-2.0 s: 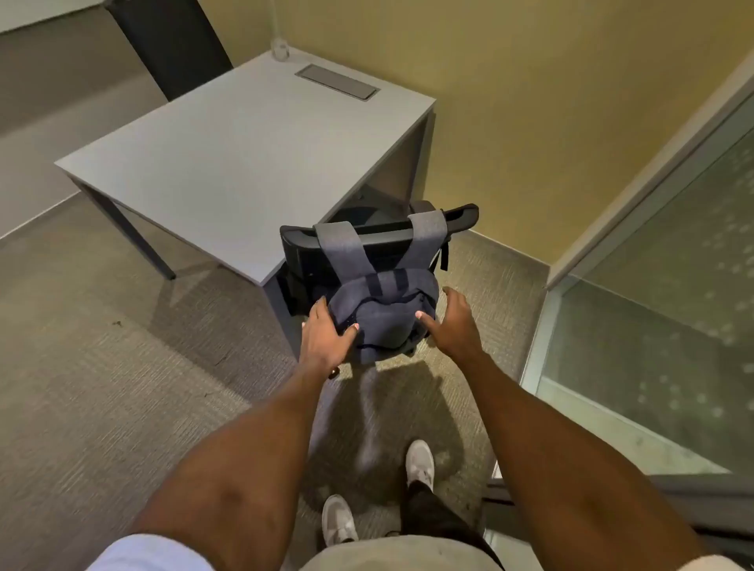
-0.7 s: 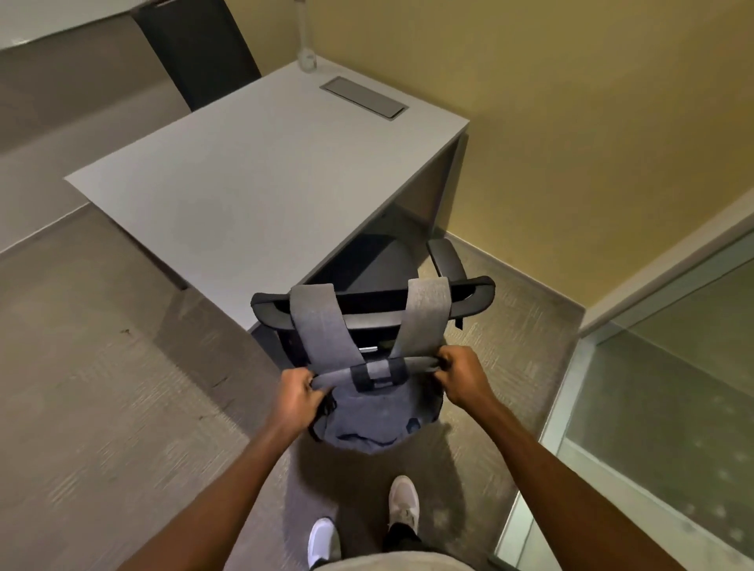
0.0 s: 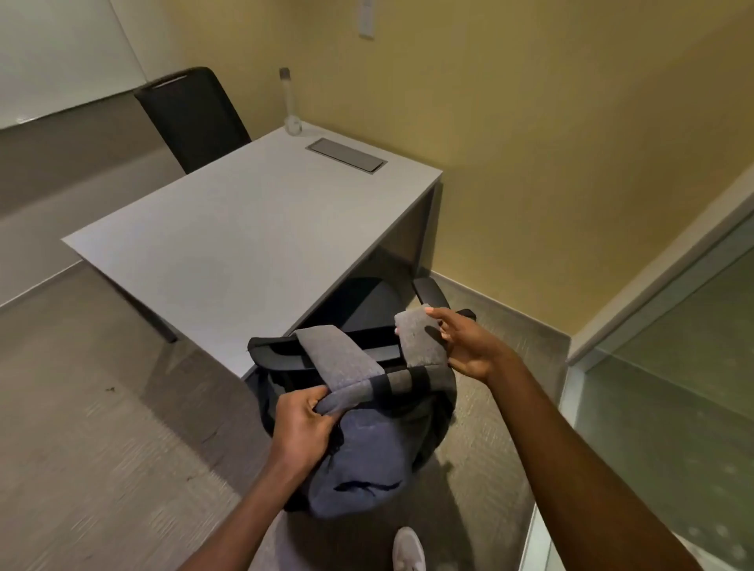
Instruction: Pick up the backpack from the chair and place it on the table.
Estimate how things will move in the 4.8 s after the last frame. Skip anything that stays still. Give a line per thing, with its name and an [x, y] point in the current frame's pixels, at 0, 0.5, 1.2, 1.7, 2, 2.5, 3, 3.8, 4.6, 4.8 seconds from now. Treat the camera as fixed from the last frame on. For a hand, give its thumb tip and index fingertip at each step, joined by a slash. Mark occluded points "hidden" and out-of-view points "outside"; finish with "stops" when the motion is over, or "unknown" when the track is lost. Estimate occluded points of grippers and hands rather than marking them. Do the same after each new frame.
gray backpack: [372, 441] [384, 432] [382, 469] [325, 486] [302, 492] [300, 526] [424, 513] [577, 342] [509, 185] [481, 164]
left hand: [349, 396]/[344, 416] [365, 390]/[360, 403] [352, 421]/[344, 438] [302, 427]/[297, 449] [259, 444]/[250, 467] [271, 472]/[267, 487] [416, 453]/[402, 475] [583, 275]/[573, 273] [496, 116]/[486, 126] [453, 104]/[448, 108]
right hand: [425, 313]/[410, 324] [472, 307]/[464, 300] [471, 382]/[472, 398] [306, 352]/[313, 337] [244, 373]/[245, 351] [365, 416]/[362, 408] [507, 476]/[502, 446] [665, 293]/[658, 275] [566, 133]/[557, 123] [527, 116]/[528, 103]

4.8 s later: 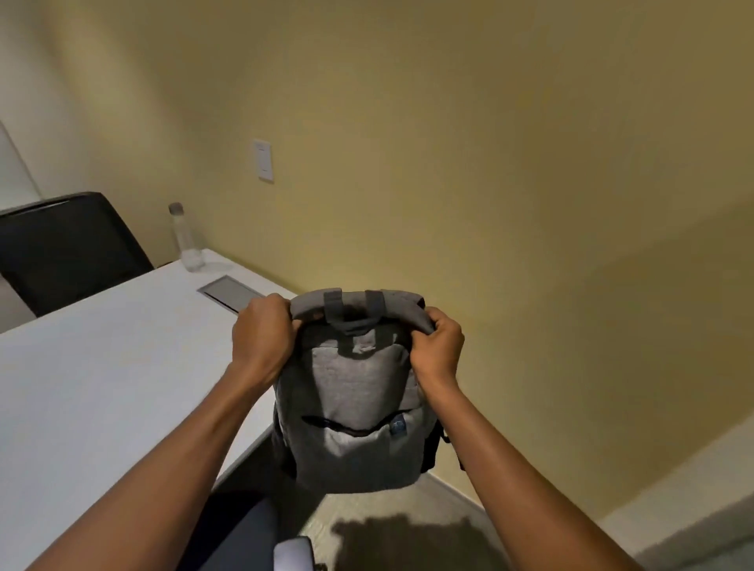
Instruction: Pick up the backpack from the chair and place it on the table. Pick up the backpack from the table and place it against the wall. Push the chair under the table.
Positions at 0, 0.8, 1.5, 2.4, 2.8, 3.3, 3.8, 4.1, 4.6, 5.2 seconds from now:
gray backpack: [356, 394] [302, 309] [308, 295] [318, 283] stops
black office chair: [242, 542] [242, 542] [242, 542] [242, 542] [242, 542] [242, 542] [242, 542] [242, 542] outside outside
left hand: [295, 318]/[291, 320] [276, 225]/[286, 227] [324, 309]/[300, 300] [340, 328]/[314, 310] [366, 434]/[346, 403] outside/[388, 523] outside outside outside outside
right hand: [417, 336]/[410, 329] [347, 257]/[348, 254] [351, 233]/[360, 235] [369, 278]/[379, 258] [406, 367]/[417, 344] [452, 522]/[463, 494] outside outside outside outside

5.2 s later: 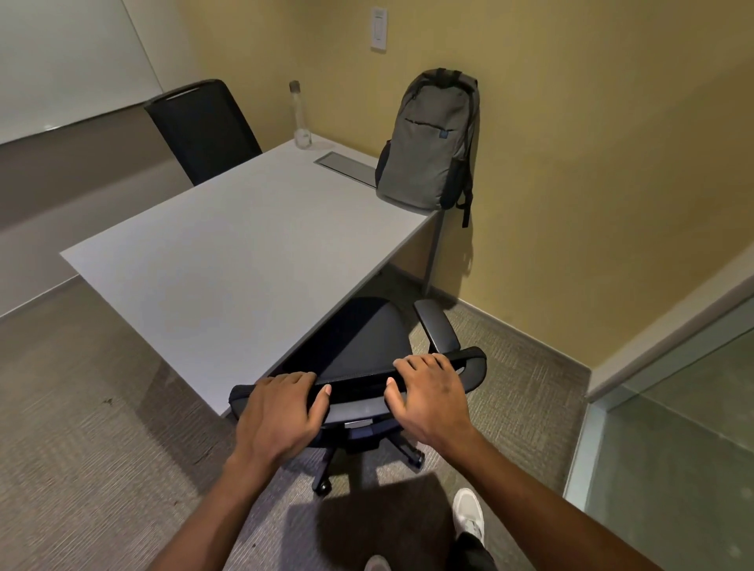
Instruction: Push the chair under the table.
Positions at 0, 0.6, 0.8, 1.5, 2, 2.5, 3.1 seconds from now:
black office chair: [356, 391] [391, 353] [399, 342] [399, 310] [384, 300] [378, 291] [378, 291]
left hand: [325, 385]/[312, 400] [381, 336]/[370, 356] [403, 316]/[393, 336] [424, 273]/[412, 299] [394, 254]/[388, 277] [385, 242]/[380, 263] [383, 242]/[371, 264]
right hand: [390, 378]/[399, 375] [434, 324]/[432, 315] [447, 303]/[441, 297] [446, 250]/[437, 251] [421, 230]/[413, 235] [411, 220]/[404, 223] [409, 219]/[402, 219]

